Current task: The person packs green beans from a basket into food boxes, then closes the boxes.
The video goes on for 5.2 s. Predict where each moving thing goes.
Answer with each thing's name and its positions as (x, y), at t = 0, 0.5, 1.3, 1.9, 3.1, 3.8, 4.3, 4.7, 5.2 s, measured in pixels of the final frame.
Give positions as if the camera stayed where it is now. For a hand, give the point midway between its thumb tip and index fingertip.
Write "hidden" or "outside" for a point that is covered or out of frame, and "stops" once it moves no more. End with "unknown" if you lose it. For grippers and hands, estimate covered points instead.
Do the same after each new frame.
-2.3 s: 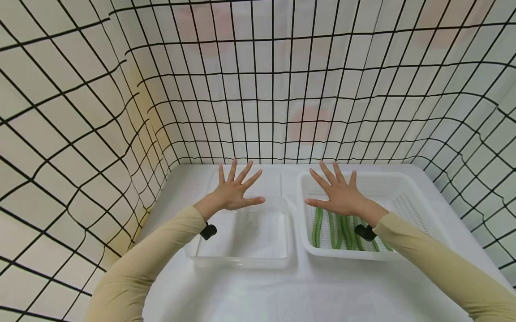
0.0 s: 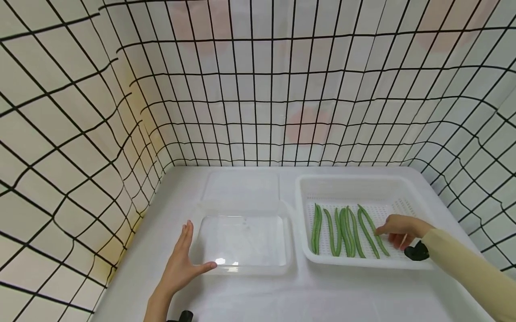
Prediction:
green bean: (373, 229) (373, 229) (347, 218) (274, 216) (237, 239) stops
green bean: (366, 233) (366, 233) (366, 233) (366, 233) (366, 233) (366, 233) (366, 233) (366, 233) (355, 229)
right hand: (382, 234) (379, 238) (354, 224) (280, 225) (266, 217) (338, 201) (363, 210) (360, 219) (356, 224)

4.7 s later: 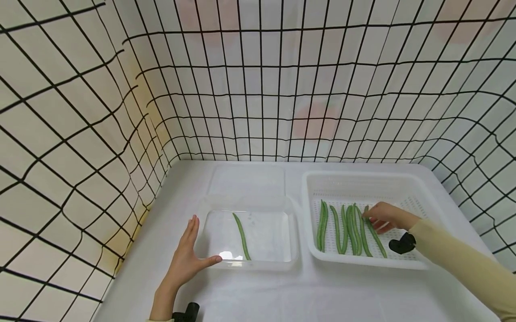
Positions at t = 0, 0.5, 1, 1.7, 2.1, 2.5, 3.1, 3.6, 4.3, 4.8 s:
green bean: (374, 233) (368, 231) (372, 228) (359, 218) (336, 215) (312, 216) (280, 224) (259, 233) stops
right hand: (368, 218) (364, 222) (368, 215) (356, 200) (334, 198) (308, 201) (276, 209) (262, 218) (288, 198) (338, 200)

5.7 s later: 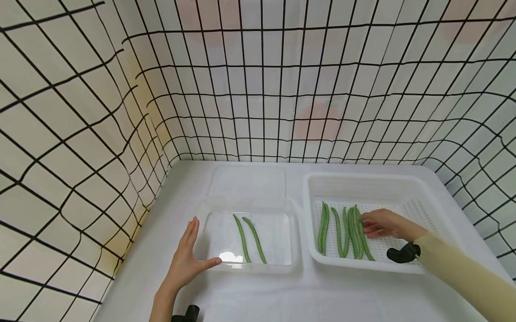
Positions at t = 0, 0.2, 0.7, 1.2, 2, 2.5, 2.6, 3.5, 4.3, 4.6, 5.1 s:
green bean: (363, 235) (360, 235) (358, 232) (359, 224) (338, 218) (299, 222) (291, 223) (263, 237) stops
right hand: (362, 220) (357, 222) (357, 225) (359, 213) (339, 202) (298, 206) (291, 208) (323, 199) (363, 218) (354, 220) (351, 224)

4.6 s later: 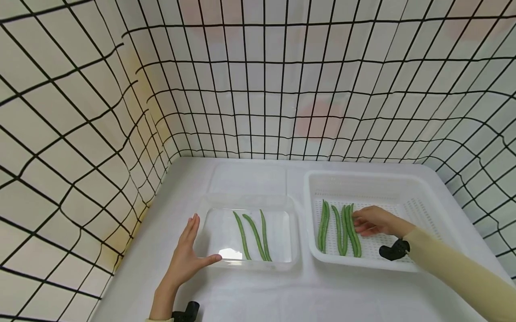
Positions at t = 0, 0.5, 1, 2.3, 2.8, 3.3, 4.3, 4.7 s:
green bean: (355, 231) (354, 231) (354, 226) (339, 215) (310, 212) (253, 246) stops
right hand: (354, 219) (351, 223) (354, 217) (337, 201) (308, 200) (286, 209) (355, 214) (352, 215)

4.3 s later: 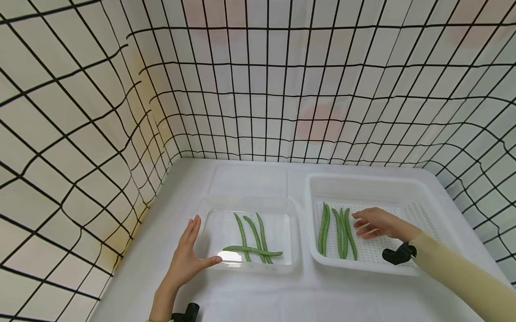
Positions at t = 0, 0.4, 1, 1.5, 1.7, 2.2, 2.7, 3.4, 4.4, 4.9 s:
green bean: (350, 234) (350, 234) (349, 233) (351, 230) (353, 230) (353, 219) (338, 210) (292, 225) (256, 236) (256, 236)
right hand: (356, 217) (353, 218) (345, 229) (347, 225) (349, 222) (350, 210) (336, 202) (295, 214) (344, 209) (356, 218)

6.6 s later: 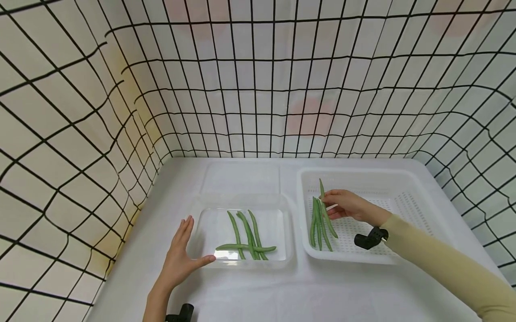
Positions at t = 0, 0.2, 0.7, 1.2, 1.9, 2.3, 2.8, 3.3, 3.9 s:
green bean: (326, 210) (320, 207) (290, 220) (260, 232) stops
right hand: (323, 199) (317, 198) (288, 208) (285, 208) (339, 194) (342, 207) (331, 210) (320, 215) (315, 215)

